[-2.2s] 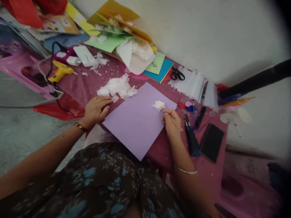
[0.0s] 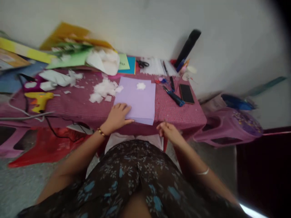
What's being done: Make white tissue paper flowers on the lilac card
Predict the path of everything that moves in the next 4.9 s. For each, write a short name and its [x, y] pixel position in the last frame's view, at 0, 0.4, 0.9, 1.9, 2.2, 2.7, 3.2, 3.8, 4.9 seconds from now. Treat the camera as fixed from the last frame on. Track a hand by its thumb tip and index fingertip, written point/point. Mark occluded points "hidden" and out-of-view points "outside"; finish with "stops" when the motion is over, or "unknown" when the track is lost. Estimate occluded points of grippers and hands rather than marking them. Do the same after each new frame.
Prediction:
lilac card with white tissue flower: [135, 98] [135, 95] [128, 89] [134, 92] [131, 90] [133, 94] [135, 102] [135, 104] [135, 100]
plain lilac sheet: [141, 121] [138, 115] [136, 107] [136, 107] [137, 104] [195, 77] [148, 63] [140, 65] [142, 63]
wooden stick: [176, 113] [155, 116] [171, 100] [158, 115] [155, 110] [232, 94] [169, 60] hidden [163, 53]
left hand: [132, 121]/[130, 109] [125, 111]/[129, 107] [118, 104]/[121, 101] [122, 109]/[127, 104] [120, 106]/[124, 103] [122, 110]/[127, 105] [120, 115]/[128, 108] [121, 115]/[129, 110] [125, 113]/[131, 111]
right hand: [161, 122]/[158, 128] [149, 117]/[148, 125] [162, 107]/[159, 107] [150, 118]/[149, 122] [147, 110]/[152, 111] [207, 101]/[207, 101] [163, 69]/[165, 71] [154, 63]/[156, 65] [160, 56]/[163, 59]

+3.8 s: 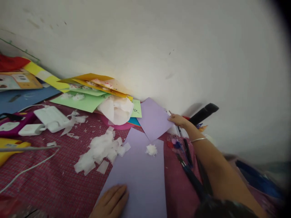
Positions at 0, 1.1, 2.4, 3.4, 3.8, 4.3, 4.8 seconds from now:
lilac card with white tissue flower: [139, 176] [140, 168] [143, 170] stops
wooden stick: hidden [186, 124] [182, 205] stops
left hand: [113, 207]/[129, 196] [120, 203]/[130, 196] [163, 176]/[157, 166] [158, 174]/[160, 164] [153, 166]/[153, 156] [155, 167]/[153, 160] [154, 163]/[152, 159]
right hand: [168, 119]/[170, 122] [180, 124]/[182, 125] [157, 170]/[156, 171] [159, 160]/[157, 161] [164, 160]/[164, 168] [155, 165]/[153, 165] [155, 161]/[154, 162]

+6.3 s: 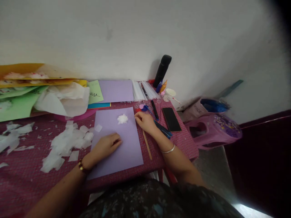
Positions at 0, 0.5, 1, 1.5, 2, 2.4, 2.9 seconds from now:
right hand: [137, 117]/[135, 117] [152, 113]/[151, 112] [153, 111]/[151, 108] [159, 111]/[157, 110] [158, 110]/[156, 109] [151, 113]/[150, 111] [158, 128]/[157, 123]

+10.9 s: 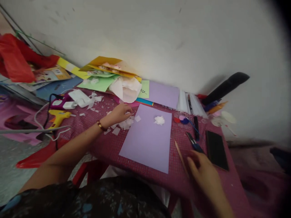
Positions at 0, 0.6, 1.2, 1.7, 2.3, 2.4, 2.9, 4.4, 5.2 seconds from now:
lilac card with white tissue flower: [149, 137] [149, 137] [149, 137] [149, 137] [149, 137] [149, 137] [149, 137] [149, 137] [155, 141]
wooden stick: [181, 157] [180, 148] [160, 133] [146, 136] [138, 142] [140, 134] stops
yellow glue gun: [59, 116] [59, 116] [59, 116] [59, 116] [63, 117] [63, 118] [144, 131] [173, 125] [182, 145]
small white tissue square: [138, 118] [142, 116] [143, 124] [142, 125] [142, 125] [142, 125] hidden hidden hidden
left hand: [131, 114]/[131, 115] [141, 116]/[139, 116] [138, 121]/[141, 122] [79, 109]/[79, 104] [62, 126]/[58, 130] [60, 126]/[57, 132] [139, 146]/[138, 146] [145, 148]/[143, 150] [134, 148]/[139, 144]
right hand: [191, 158]/[191, 154] [184, 154]/[184, 157] [162, 127]/[159, 126] [148, 134]/[146, 135] [146, 136]/[144, 132] [147, 135]/[145, 129] [140, 148]/[138, 131] [168, 129]/[165, 126] [171, 147]/[171, 143]

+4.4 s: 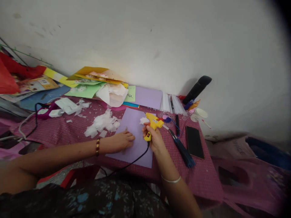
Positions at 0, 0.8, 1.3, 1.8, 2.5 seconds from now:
lilac card with white tissue flower: [133, 137] [140, 140] [139, 139] [138, 130] [136, 131]
yellow glue gun: [153, 124] [161, 140] [165, 144] [158, 129] [124, 109]
left hand: [130, 147]/[128, 149] [120, 148]/[125, 144] [122, 158]/[125, 145] [124, 147]/[126, 140] [129, 121]/[128, 122]
right hand: [146, 126]/[146, 124] [150, 142]/[152, 139] [155, 144]/[158, 142] [150, 132]/[152, 131] [189, 140]/[203, 136]

